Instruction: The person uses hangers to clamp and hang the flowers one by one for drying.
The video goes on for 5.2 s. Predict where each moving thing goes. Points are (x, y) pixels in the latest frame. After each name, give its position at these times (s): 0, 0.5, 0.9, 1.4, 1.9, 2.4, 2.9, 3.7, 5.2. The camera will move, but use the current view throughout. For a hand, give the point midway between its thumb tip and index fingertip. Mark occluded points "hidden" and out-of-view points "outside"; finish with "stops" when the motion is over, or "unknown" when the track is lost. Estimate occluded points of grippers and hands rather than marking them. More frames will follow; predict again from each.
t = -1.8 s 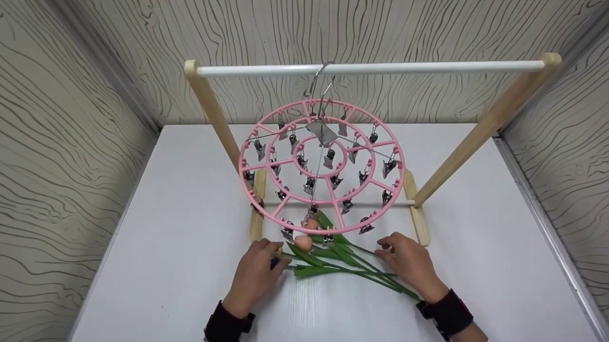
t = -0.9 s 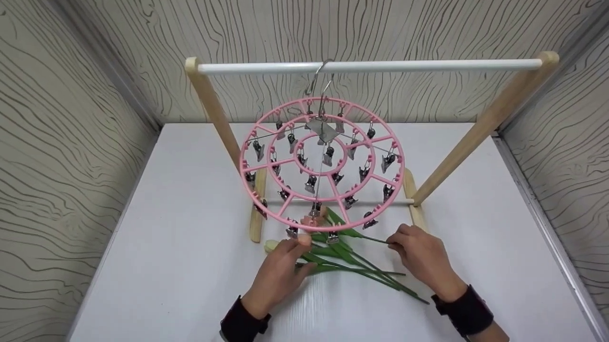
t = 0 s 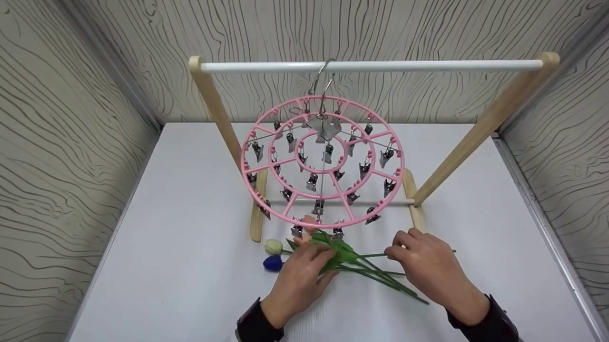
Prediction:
peach artificial tulip: (355, 256) (353, 263) (351, 257) (354, 258) (344, 244) (340, 242) (339, 242) (337, 243) (322, 239)
left hand: (345, 270) (345, 274) (337, 273) (333, 278) (332, 270) (336, 268) (336, 267) (337, 266) (326, 256)
right hand: (397, 264) (393, 268) (380, 272) (368, 275) (360, 239) (348, 236) (350, 243) (349, 249) (347, 252)

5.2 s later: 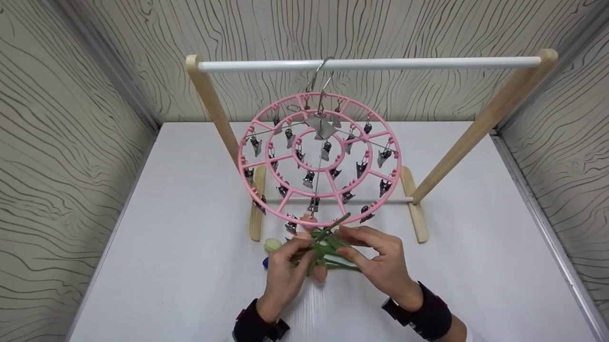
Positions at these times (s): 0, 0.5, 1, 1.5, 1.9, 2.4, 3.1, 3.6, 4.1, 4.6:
peach artificial tulip: (322, 237) (310, 238) (302, 237) (286, 234) (279, 229) (276, 225) (278, 223) (297, 225) stops
blue artificial tulip: (331, 265) (331, 265) (331, 265) (331, 265) (331, 265) (326, 265) (338, 266) (348, 269) stops
left hand: (326, 254) (315, 250) (307, 246) (293, 242) (285, 238) (283, 237) (287, 240) (302, 258) (341, 275) (346, 278)
right hand: (346, 249) (360, 264) (369, 274) (370, 279) (371, 279) (372, 279) (391, 278) (404, 278) (399, 273) (396, 272)

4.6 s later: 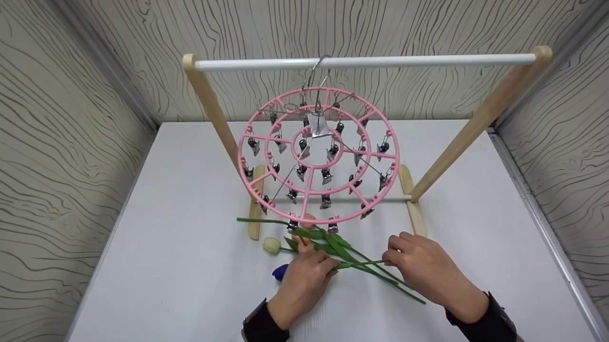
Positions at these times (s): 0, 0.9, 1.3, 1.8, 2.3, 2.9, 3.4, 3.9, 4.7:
blue artificial tulip: (342, 265) (337, 256) (334, 253) (336, 248) (335, 246) (332, 246) (331, 247) (328, 245) (316, 243)
left hand: (344, 276) (334, 272) (336, 268) (341, 264) (341, 262) (338, 263) (336, 262) (335, 259) (324, 257)
right hand: (393, 270) (380, 271) (369, 240) (355, 230) (353, 235) (348, 244) (345, 242) (337, 242) (342, 249)

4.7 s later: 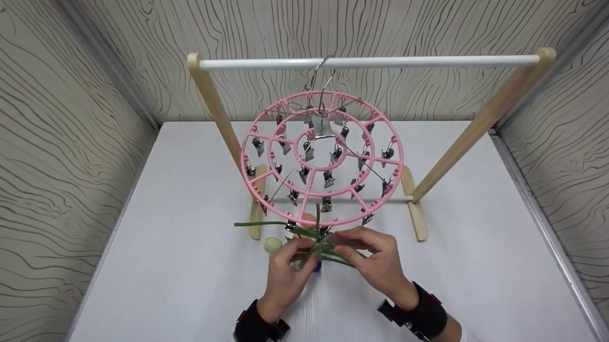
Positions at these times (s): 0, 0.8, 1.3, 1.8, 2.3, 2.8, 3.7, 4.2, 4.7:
blue artificial tulip: (317, 243) (293, 237) (279, 230) (275, 226) (271, 221) (269, 219) (277, 226) stops
peach artificial tulip: (348, 256) (348, 256) (348, 256) (348, 256) (348, 256) (351, 254) (361, 263) (361, 262) (356, 262)
left hand: (325, 257) (306, 251) (292, 246) (288, 241) (283, 237) (282, 235) (280, 241) (323, 267) (348, 273)
right hand: (343, 250) (362, 266) (369, 273) (371, 275) (373, 276) (378, 272) (387, 275) (385, 273) (380, 270)

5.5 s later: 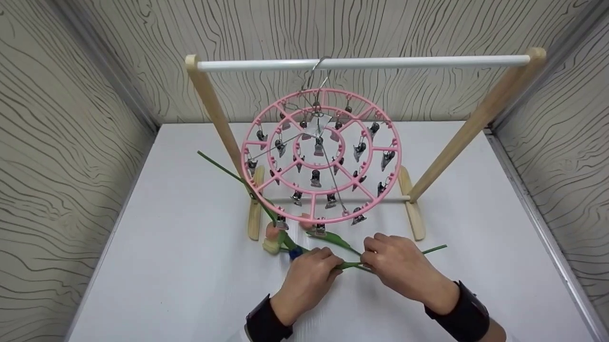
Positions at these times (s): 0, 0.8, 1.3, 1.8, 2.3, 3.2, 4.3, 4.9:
peach artificial tulip: (350, 265) (344, 256) (336, 255) (323, 250) (309, 243) (308, 241) (316, 239) (315, 238)
left hand: (349, 275) (338, 271) (332, 271) (327, 268) (318, 261) (316, 257) (324, 255) (325, 254)
right hand: (372, 269) (364, 285) (366, 272) (352, 253) (333, 240) (321, 235) stops

